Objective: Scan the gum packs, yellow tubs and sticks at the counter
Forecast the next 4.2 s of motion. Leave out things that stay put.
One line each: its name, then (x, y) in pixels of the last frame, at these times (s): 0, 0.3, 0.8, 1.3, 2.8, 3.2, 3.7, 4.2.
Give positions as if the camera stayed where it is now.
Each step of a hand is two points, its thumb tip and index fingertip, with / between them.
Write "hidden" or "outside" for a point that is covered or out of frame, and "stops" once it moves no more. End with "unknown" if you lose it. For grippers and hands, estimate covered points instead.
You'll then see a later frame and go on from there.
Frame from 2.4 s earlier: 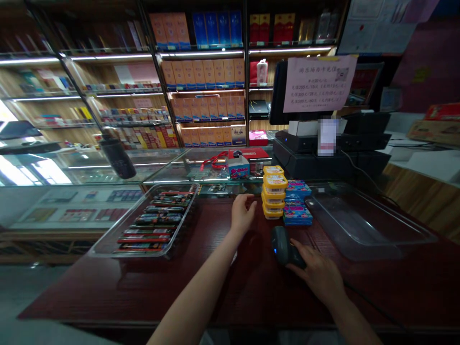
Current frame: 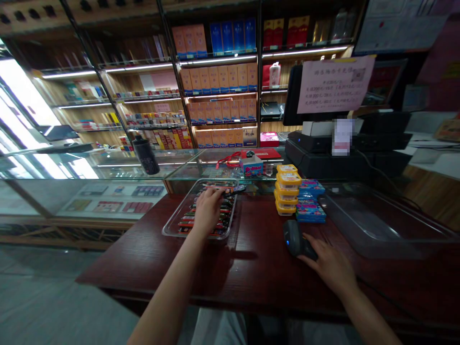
black barcode scanner: (295, 241) (296, 241) (301, 229) (301, 232) (314, 239) (310, 227) stops
red and black wrapped stick: (230, 190) (268, 207) (264, 220) (262, 224) (325, 200) (374, 222) (380, 244) (380, 246)
left hand: (222, 200)/(227, 192) (264, 211)/(266, 209) (265, 217)/(267, 217) (262, 216)/(264, 220) (339, 209)/(336, 201) (384, 223)/(386, 216) (391, 235)/(379, 236) (381, 233)/(376, 222)
right hand: (301, 254)/(303, 236) (301, 254)/(302, 235) (305, 242)/(302, 235) (305, 244)/(303, 243) (319, 249)/(322, 231) (333, 246)/(323, 235) (326, 248)/(328, 240) (326, 249)/(327, 237)

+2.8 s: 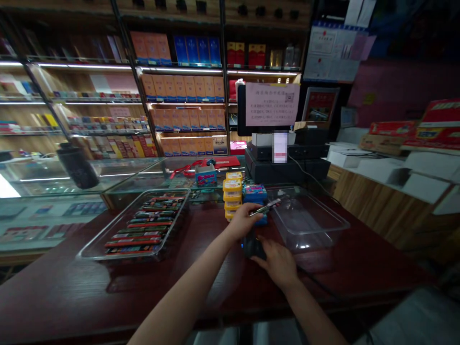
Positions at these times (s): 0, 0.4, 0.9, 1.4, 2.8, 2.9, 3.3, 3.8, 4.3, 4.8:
black barcode scanner: (251, 246) (248, 235) (249, 232) (248, 234) (253, 246) (253, 246) (251, 249) (245, 255) (248, 254) (249, 251)
red and black wrapped stick: (265, 207) (306, 223) (308, 243) stops
green and black wrapped stick: hidden hidden hidden hidden (208, 210) (220, 220) (220, 240) (217, 239) stops
left hand: (264, 216)/(265, 209) (303, 224)/(306, 218) (303, 235)/(298, 237) (295, 234)/(295, 225) (203, 217)/(207, 209) (216, 219)/(221, 221) (225, 234)/(229, 225) (218, 228)/(226, 223) (219, 228)/(228, 224) (222, 238)/(227, 223)
right hand: (254, 256)/(258, 238) (265, 251)/(260, 241) (260, 254)/(264, 246) (259, 255)/(263, 243) (256, 259)/(260, 241) (257, 259)/(259, 240) (260, 261)/(258, 242) (242, 273)/(246, 264) (245, 274)/(248, 262) (255, 264)/(255, 247)

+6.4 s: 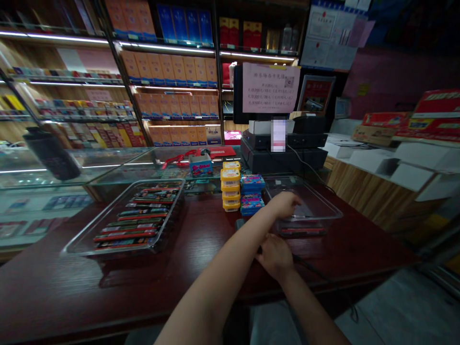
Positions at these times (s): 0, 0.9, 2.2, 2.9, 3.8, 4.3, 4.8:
black barcode scanner: (241, 225) (245, 243) (246, 241) (238, 262) (242, 257) (242, 238) (239, 226)
green and black wrapped stick: (295, 205) (292, 218) stops
red and black wrapped stick: hidden hidden (206, 230) (208, 233) (208, 233) (209, 230) (292, 206)
left hand: (293, 208)/(302, 206) (149, 204)/(156, 197) (207, 220)/(209, 222) (210, 222)/(210, 226) (210, 222)/(211, 226) (213, 225)/(212, 222) (287, 213)/(291, 205)
right hand: (255, 250)/(256, 242) (254, 253)/(254, 236) (253, 252)/(252, 236) (239, 285)/(237, 267) (245, 278)/(245, 260) (248, 250)/(250, 232) (250, 249)/(253, 238)

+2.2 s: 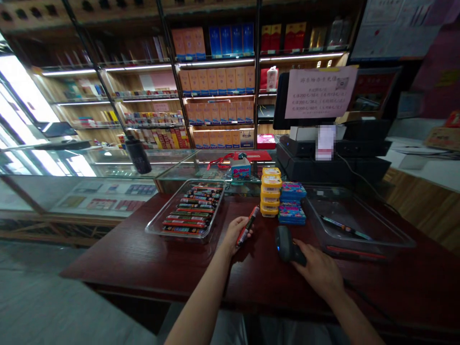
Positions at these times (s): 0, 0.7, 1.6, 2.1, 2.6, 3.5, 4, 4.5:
black barcode scanner: (287, 245) (285, 265) (286, 261) (282, 242) (279, 229) (278, 233) (278, 226) (284, 243)
red and black wrapped stick: (247, 227) (249, 230) (250, 231) (251, 228) (344, 219) (350, 240) stops
left hand: (250, 218)/(250, 221) (253, 221)/(251, 224) (253, 221)/(252, 224) (257, 224)/(254, 221) (338, 225)/(343, 218) (335, 220)/(346, 219) (344, 223)/(354, 225) (278, 204)/(283, 202)
right hand: (295, 258)/(293, 242) (287, 287)/(282, 269) (292, 281)/(289, 264) (289, 255)/(290, 237) (291, 255)/(293, 244) (300, 250)/(298, 247) (293, 251)/(295, 246) (290, 256)/(292, 240)

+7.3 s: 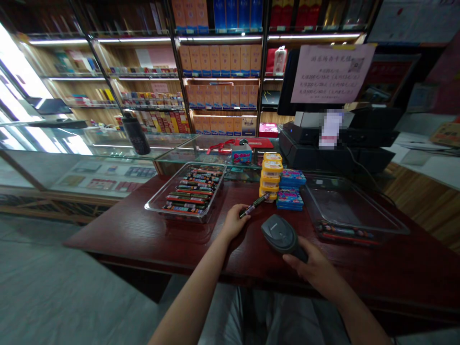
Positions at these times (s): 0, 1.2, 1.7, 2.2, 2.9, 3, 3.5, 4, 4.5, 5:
black barcode scanner: (282, 237) (272, 211) (271, 216) (271, 216) (277, 227) (277, 227) (277, 227) (276, 226) (278, 225) (280, 224)
dark wrapped stick: (254, 205) (347, 197) (344, 212) (340, 214) (341, 218) stops
dark red wrapped stick: hidden hidden hidden hidden hidden hidden hidden (194, 182) (248, 207) (247, 210)
left hand: (249, 217)/(250, 209) (327, 198)/(330, 194) (332, 211)/(337, 208) (333, 209)/(340, 209) (248, 195)/(251, 195) (229, 191)/(232, 192) (175, 204)/(183, 199) (184, 192)/(188, 187) (243, 215)/(246, 206) (244, 216)/(244, 213)
right hand: (282, 252)/(281, 241) (282, 235)/(284, 227) (289, 226)/(284, 219) (285, 233)/(284, 230) (281, 238)/(284, 222) (281, 238)/(284, 222) (281, 238)/(285, 222) (280, 237)/(284, 222) (281, 237)/(283, 223) (280, 237)/(282, 238)

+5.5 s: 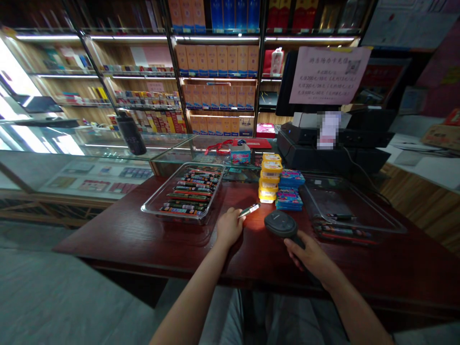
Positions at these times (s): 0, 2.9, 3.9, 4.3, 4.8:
black barcode scanner: (283, 226) (270, 212) (274, 223) stops
dark red wrapped stick: (247, 211) (335, 198) (338, 215) stops
red and black wrapped stick: hidden hidden hidden (206, 178) (247, 203)
left hand: (243, 217)/(243, 214) (337, 197)/(343, 194) (178, 201)/(183, 199) (198, 185)/(202, 179) (244, 208)/(243, 208)
right hand: (283, 239)/(285, 242) (282, 232)/(284, 227) (279, 234)/(282, 222) stops

